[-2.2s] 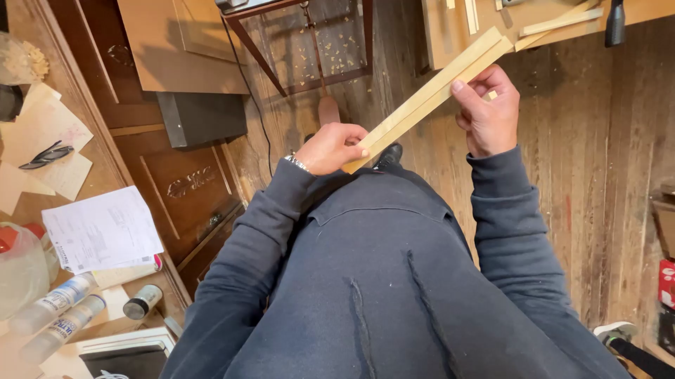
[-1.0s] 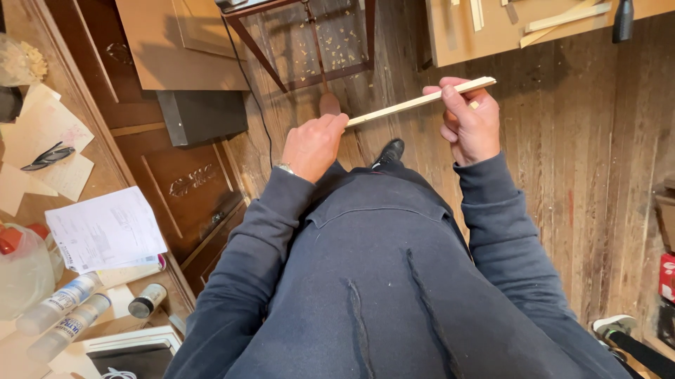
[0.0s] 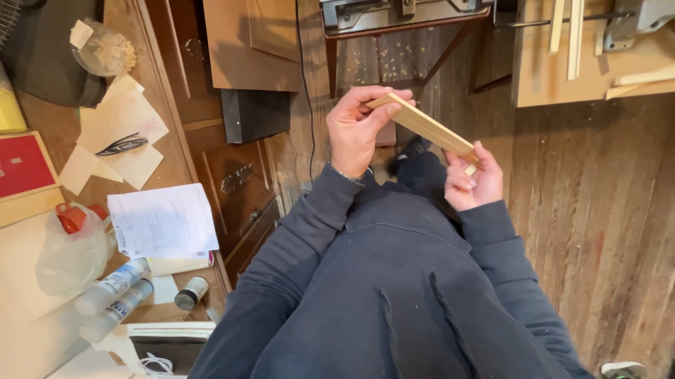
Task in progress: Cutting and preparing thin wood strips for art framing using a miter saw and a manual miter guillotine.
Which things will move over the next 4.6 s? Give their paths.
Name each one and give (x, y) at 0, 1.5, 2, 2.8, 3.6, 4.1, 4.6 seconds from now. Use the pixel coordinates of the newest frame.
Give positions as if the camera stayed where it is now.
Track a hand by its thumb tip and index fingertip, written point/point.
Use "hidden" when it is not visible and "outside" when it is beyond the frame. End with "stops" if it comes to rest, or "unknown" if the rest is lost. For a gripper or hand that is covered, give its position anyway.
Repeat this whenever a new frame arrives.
thin wood strip: (424, 123) (459, 88) (398, 105) (319, 60) (272, 38) (275, 11) outside
thin wood strip: (421, 131) (451, 96) (398, 111) (317, 69) (271, 49) (275, 20) outside
small wood block: (471, 169) hidden hidden (396, 55) (338, 34) outside hidden
left hand: (393, 106)/(390, 91) (425, 44)/(418, 28) (388, 107)/(387, 70) (310, 55)/(305, 54) (269, 42)/(263, 41) (259, 21)/(257, 23) (282, 2)/(280, 4)
right hand: (480, 143)/(460, 145) (469, 142)/(481, 108) (427, 110)/(423, 93) (398, 56)/(394, 49) (348, 45)/(344, 33) (322, 26)/outside (321, 14)/outside

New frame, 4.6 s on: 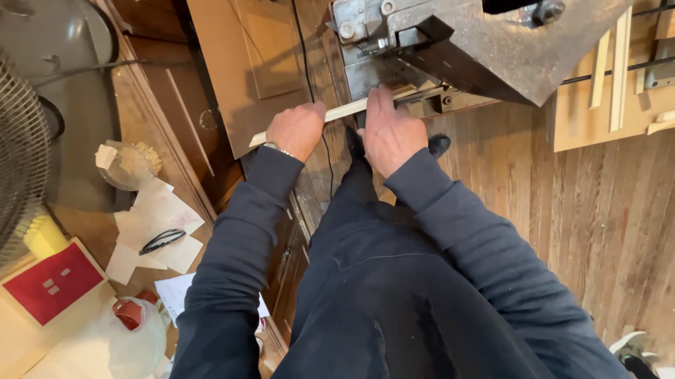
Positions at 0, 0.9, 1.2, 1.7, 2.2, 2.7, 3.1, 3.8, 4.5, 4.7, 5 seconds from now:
thin wood strip: (335, 112) (338, 108) (339, 107) (339, 107) (324, 110) (330, 110) (336, 110) (346, 113) (367, 95) stops
thin wood strip: (336, 116) (339, 112) (340, 111) (340, 111) (326, 114) (330, 112) (337, 112) (346, 116) (368, 98) stops
left hand: (315, 116)/(312, 117) (325, 116)/(318, 116) (321, 116)/(317, 117) (326, 116)/(316, 117) (314, 129)/(296, 118) (266, 138)/(255, 122) (274, 129)/(271, 123) (307, 114)/(310, 103) (345, 106)/(352, 97) stops
right hand: (362, 134)/(376, 89) (356, 134)/(384, 85) (358, 133)/(383, 84) (359, 134)/(384, 85) (363, 136)/(384, 87) (373, 138)/(393, 88) (378, 141)/(389, 98) (386, 133)/(393, 87) (387, 123)/(408, 74) (385, 127)/(406, 81) (384, 124)/(408, 74)

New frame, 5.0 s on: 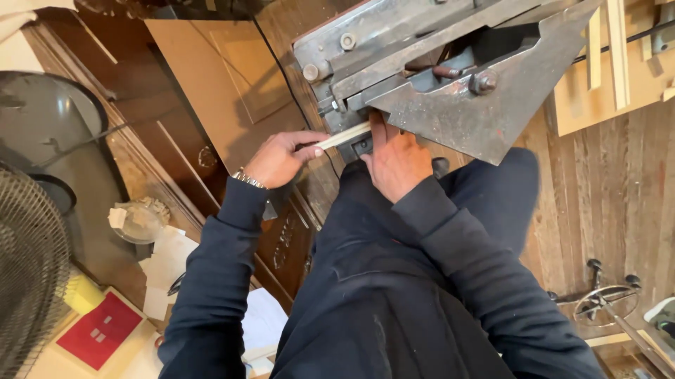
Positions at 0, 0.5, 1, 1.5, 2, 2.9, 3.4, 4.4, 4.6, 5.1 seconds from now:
thin wood strip: (340, 138) (339, 141) (340, 137) (342, 135) (344, 134) (341, 135) (241, 176) (518, 184) (523, 148) (487, 173)
thin wood strip: (341, 141) (340, 145) (341, 141) (344, 139) (345, 139) (341, 140) (240, 181) (543, 190) (613, 153) (573, 54)
left hand: (319, 151)/(326, 137) (318, 150)/(323, 137) (319, 150)/(325, 137) (322, 149)/(327, 135) (323, 147)/(328, 135) (320, 148)/(326, 136) (231, 199)/(251, 188) (487, 221)/(492, 219) (510, 202)/(517, 187) (488, 217)/(482, 200)
right hand: (363, 160)/(377, 109) (362, 164)/(374, 115) (363, 158)/(374, 114) (366, 158)/(378, 113) (367, 157)/(380, 110) (368, 155)/(377, 112) (376, 147)/(368, 126) (496, 218)/(480, 197) (568, 150)/(550, 151) (533, 33)/(549, 34)

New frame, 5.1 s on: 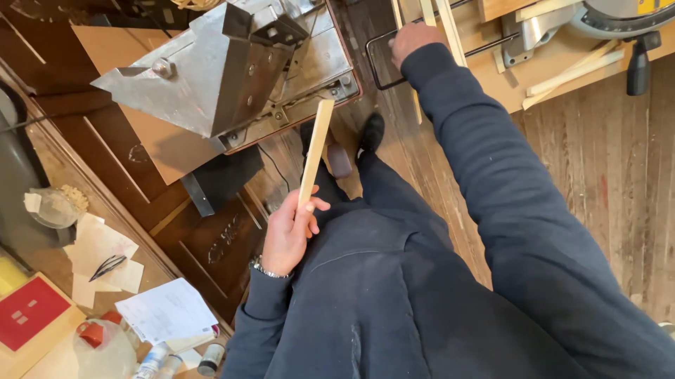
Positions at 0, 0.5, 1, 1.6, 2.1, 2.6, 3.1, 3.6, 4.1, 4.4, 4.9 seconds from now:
thin wood strip: (313, 163) (316, 151) (336, 130) (319, 165) (292, 221) (266, 243) (260, 241) (259, 237) (255, 236) (251, 234) (245, 233)
thin wood strip: (408, 63) (386, 64) stops
thin wood strip: (450, 26) (452, 15) (386, 125) (331, 166) (291, 226) (260, 249) (253, 245) (253, 239) (249, 238) (244, 236) (236, 235)
left hand: (309, 201)/(315, 188) (304, 196)/(313, 179) (324, 164)/(340, 151) (308, 202)/(321, 189) (280, 222)/(278, 215) (208, 229)/(195, 204) (194, 220)/(183, 201) (196, 218)/(192, 201) (195, 218)/(192, 203) (192, 219)/(189, 206) (179, 221)/(171, 205)
right hand: (390, 45)/(408, 47) (455, 39)/(475, 43) (378, 144)/(365, 141) (327, 169)/(327, 161) (292, 248)/(307, 232) (278, 252)/(286, 246) (274, 246)/(283, 242) (279, 261)/(289, 222) (284, 251)/(301, 228) (283, 246)/(300, 227) (283, 237)/(297, 222)

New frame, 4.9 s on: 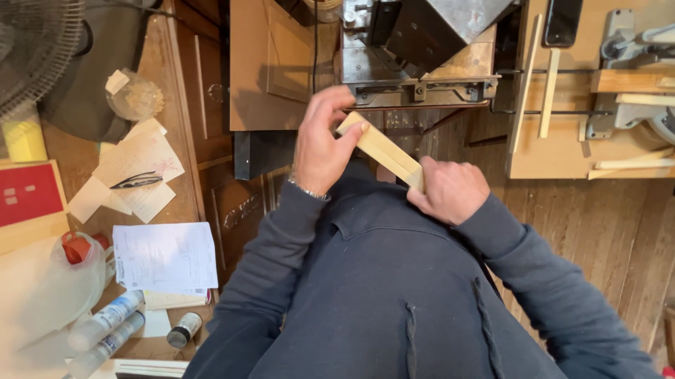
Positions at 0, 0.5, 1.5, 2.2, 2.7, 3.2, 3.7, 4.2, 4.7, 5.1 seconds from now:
thin wood strip: (393, 163) (377, 183) (329, 173) (315, 229) (323, 195) (319, 196) (332, 187) (294, 209) (305, 115) (326, 80)
thin wood strip: (400, 156) (378, 179) (330, 169) (317, 227) (324, 192) (321, 193) (334, 184) (295, 207) (304, 111) (326, 76)
small wood block: hidden hidden hidden hidden hidden hidden hidden (374, 209) (384, 191) (356, 61)
left hand: (359, 121)/(355, 105) (364, 203)/(357, 191) (314, 178)/(305, 172) (333, 231)/(332, 241) (337, 190)/(339, 193) (346, 172)/(349, 176) (347, 183)/(351, 186) (310, 209)/(311, 213) (288, 127)/(273, 121) (308, 85)/(299, 79)
right hand: (413, 185)/(431, 176) (388, 189)/(403, 173) (381, 208)/(386, 209) (387, 210)/(388, 204) (378, 129)/(376, 124) (357, 200)/(363, 198) (372, 125)/(377, 123) (385, 202)/(381, 205) (395, 191)/(395, 187) (371, 67)/(369, 58)

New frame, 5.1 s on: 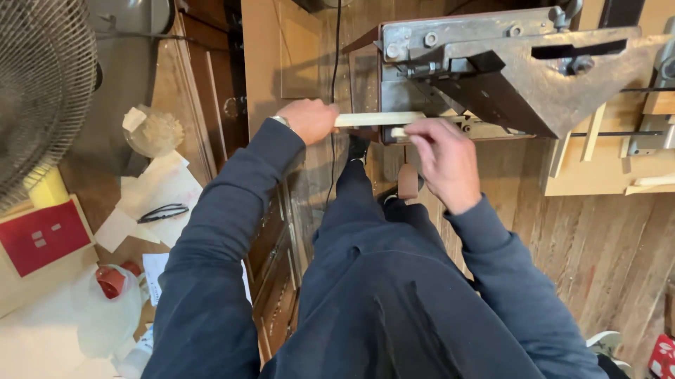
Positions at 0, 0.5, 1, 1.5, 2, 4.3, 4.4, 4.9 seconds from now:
thin wood strip: (353, 121) (351, 121) (355, 121) (369, 121) (370, 120) (372, 111) (353, 124) (383, 119)
thin wood strip: (353, 117) (351, 117) (355, 117) (369, 118) (370, 118) (372, 110) (352, 122) (382, 116)
left hand: (335, 127)/(325, 120) (331, 122)/(327, 120) (331, 123)/(329, 120) (347, 131)/(341, 123) (347, 132)/(341, 123) unknown
right hand: (414, 138)/(413, 130) (400, 111)/(391, 110) (395, 111)/(391, 111) (367, 135)/(394, 121) (377, 145)/(406, 107) (390, 153)/(408, 113) (388, 149)/(409, 109) (391, 151)/(413, 108)

